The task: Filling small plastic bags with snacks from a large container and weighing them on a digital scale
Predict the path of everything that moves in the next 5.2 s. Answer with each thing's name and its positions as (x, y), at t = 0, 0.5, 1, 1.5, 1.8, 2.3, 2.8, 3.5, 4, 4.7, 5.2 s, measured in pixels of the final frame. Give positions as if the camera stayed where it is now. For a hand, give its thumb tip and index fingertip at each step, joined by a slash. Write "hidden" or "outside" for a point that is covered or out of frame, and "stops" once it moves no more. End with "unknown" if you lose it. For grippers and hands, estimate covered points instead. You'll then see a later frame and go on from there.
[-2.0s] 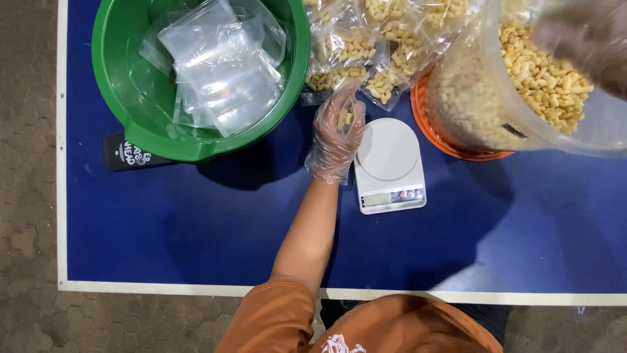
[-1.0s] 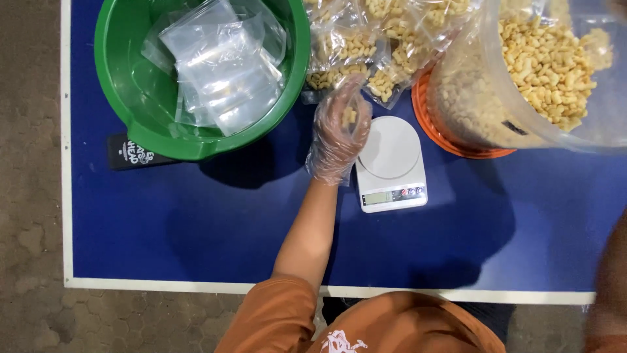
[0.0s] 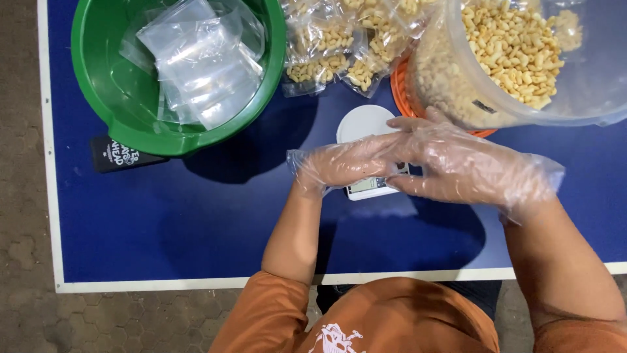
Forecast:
small clear bag of snacks: (392, 157) (393, 152) (373, 151) (368, 138) (371, 132) (371, 132) (371, 132) (389, 128) (364, 102) (362, 104) (362, 115)
left hand: (387, 168)/(417, 134) (374, 160)/(380, 152) (355, 152)/(359, 146) (341, 133)/(344, 121) (338, 108)/(322, 93) (348, 107)/(340, 83) (379, 104)/(373, 91) (406, 158)/(399, 87) (400, 108)/(374, 65) (386, 108)/(368, 64) (397, 118)/(374, 68)
right hand: (387, 182)/(364, 166) (411, 147)/(404, 144) (394, 150)/(399, 138) (406, 135)/(407, 127) (451, 129)/(430, 132) (437, 145)/(454, 168) (438, 141)/(452, 165) (433, 145)/(445, 169) (578, 137)/(541, 92) (472, 124)/(474, 119) (483, 110)/(501, 89)

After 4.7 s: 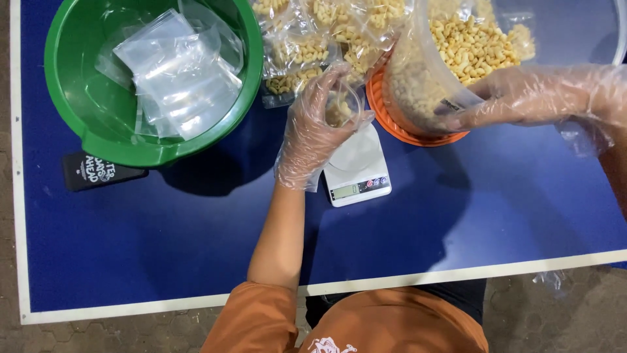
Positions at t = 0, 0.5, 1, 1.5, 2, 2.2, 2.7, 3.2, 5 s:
small clear bag of snacks: (341, 106) (341, 114) (341, 119) (356, 121) (348, 125) (346, 127) (349, 142) (348, 137) (362, 124)
left hand: (364, 112)/(345, 69) (375, 121)/(351, 72) (383, 124)/(357, 75) (394, 134)/(369, 74) (389, 129)/(362, 63) (392, 144)/(366, 66) (351, 109)/(316, 47) (285, 91)/(301, 110) (377, 135)/(359, 74)
right hand: (446, 122)/(447, 120) (454, 109)/(469, 89) (464, 89)/(479, 76) (401, 96)/(397, 90) (380, 134)/(377, 111) (369, 146)/(367, 123) (381, 142)/(388, 130) (415, 137)/(407, 142) (433, 142)/(423, 138)

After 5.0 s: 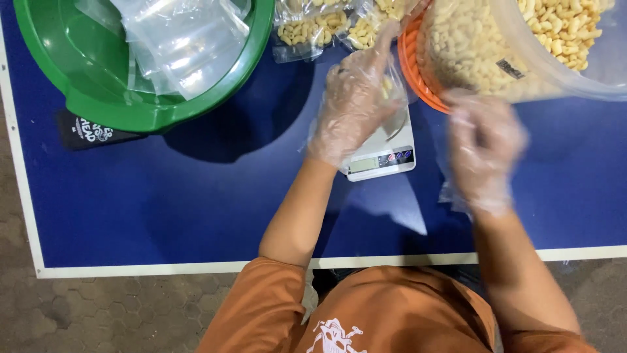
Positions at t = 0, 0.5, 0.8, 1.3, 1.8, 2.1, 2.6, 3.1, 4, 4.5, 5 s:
small clear bag of snacks: (389, 90) (376, 69) (378, 81) (380, 97) (390, 96) (370, 106) (370, 106) (370, 106) (430, 106) (459, 224) (459, 231)
left hand: (403, 103)/(391, 24) (412, 75)/outside (412, 84)/(389, 3) (421, 95)/(398, 10) (403, 121)/(404, 44) (428, 130)/(402, 31) (296, 50)/(288, 4) (325, 52)/(321, 10) (438, 132)/(448, 51) (453, 208)/(456, 171) (445, 205)/(450, 214)
right hand: (472, 116)/(460, 111) (602, 31)/(605, 16) (557, 32)/(556, 36) (487, 38)/(483, 20) (436, 121)/(428, 111) (436, 122)/(429, 114) (441, 120)/(430, 115) (441, 121)/(429, 114) (442, 123)/(437, 108) (435, 127)/(433, 117) (453, 179)/(445, 189)

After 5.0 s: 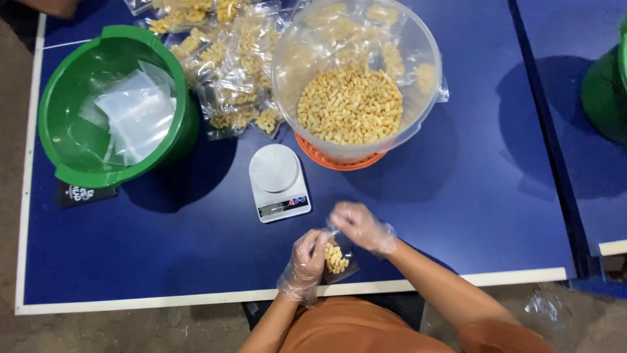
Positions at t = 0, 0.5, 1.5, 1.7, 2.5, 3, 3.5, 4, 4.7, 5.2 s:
small clear bag of snacks: (337, 258) (334, 248) (264, 178) (223, 96) hidden hidden hidden hidden hidden hidden
stack of empty clear plastic bags: (135, 116) (135, 116) (135, 116) (135, 116) (122, 117) (160, 112) (139, 122) (155, 122) (133, 132) (173, 118)
left hand: (323, 237)/(330, 245) (322, 222)/(326, 228) (235, 169)/(245, 172) (212, 117)/(217, 118) (155, 107)/(149, 107) (144, 133)/(153, 130) (115, 101)/(101, 89) (139, 129)/(128, 136) (94, 77)/(120, 79) (140, 125)/(139, 126)
right hand: (329, 216)/(331, 226) (330, 224)/(333, 229) (332, 182)/(330, 198) (329, 183)/(328, 197) (314, 191)/(317, 203) (304, 187)/(310, 198) stops

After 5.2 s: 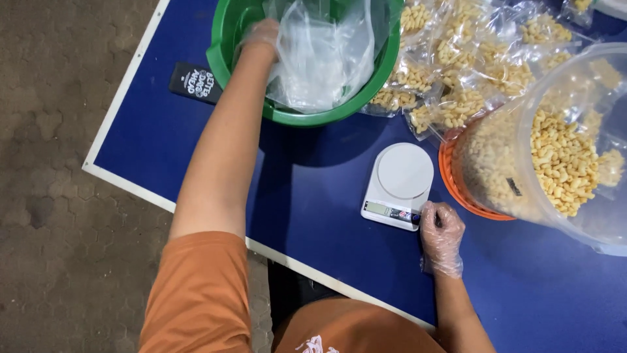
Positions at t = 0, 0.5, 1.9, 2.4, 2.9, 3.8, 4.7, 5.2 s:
stack of empty clear plastic bags: (321, 57) (324, 60) (331, 52) (330, 50) (326, 54) (307, 61) stops
left hand: (284, 46)/(280, 45) (313, 20)/(309, 20) (317, 54)/(295, 41) (303, 44)/(290, 43) (288, 47)/(274, 33) (225, 18)/(239, 19) (262, 18)/(269, 14) (267, 12)/(269, 10)

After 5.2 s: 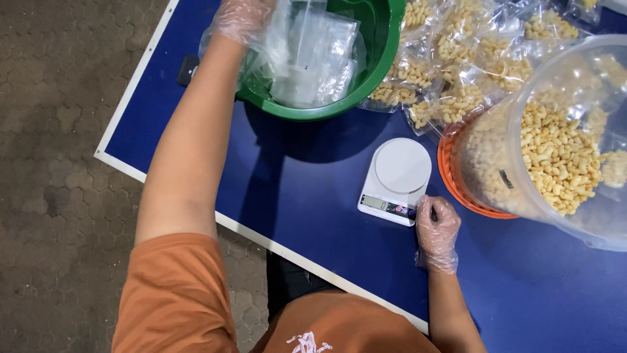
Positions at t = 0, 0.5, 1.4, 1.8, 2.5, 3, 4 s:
single empty clear plastic bag: hidden hidden hidden hidden hidden (291, 24) (388, 263)
left hand: (270, 11)/(271, 9) outside (359, 59)/(320, 12) (255, 14)/(263, 13) (328, 74)/(307, 39) outside/(276, 10) (385, 236)/(387, 242)
right hand: (424, 197)/(421, 209) (426, 196)/(422, 209) (423, 201)/(422, 214) (423, 199)/(421, 213) (423, 198)/(423, 212) (424, 198)/(422, 212) (412, 251)/(402, 201)

